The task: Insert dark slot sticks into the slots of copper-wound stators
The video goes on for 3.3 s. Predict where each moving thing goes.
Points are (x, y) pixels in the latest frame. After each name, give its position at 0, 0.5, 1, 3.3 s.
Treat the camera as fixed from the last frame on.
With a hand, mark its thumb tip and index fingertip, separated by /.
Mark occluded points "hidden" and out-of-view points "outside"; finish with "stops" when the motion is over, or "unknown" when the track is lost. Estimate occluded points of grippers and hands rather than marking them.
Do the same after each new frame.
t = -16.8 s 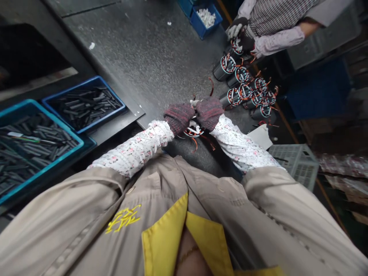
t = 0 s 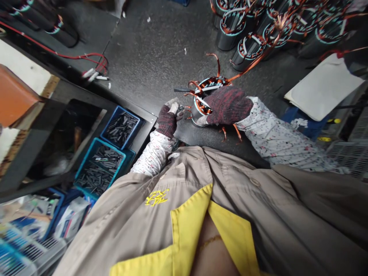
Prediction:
left hand: (179, 96)/(174, 96) (185, 101)/(185, 98) (176, 100)/(177, 107) (189, 121)/(189, 117)

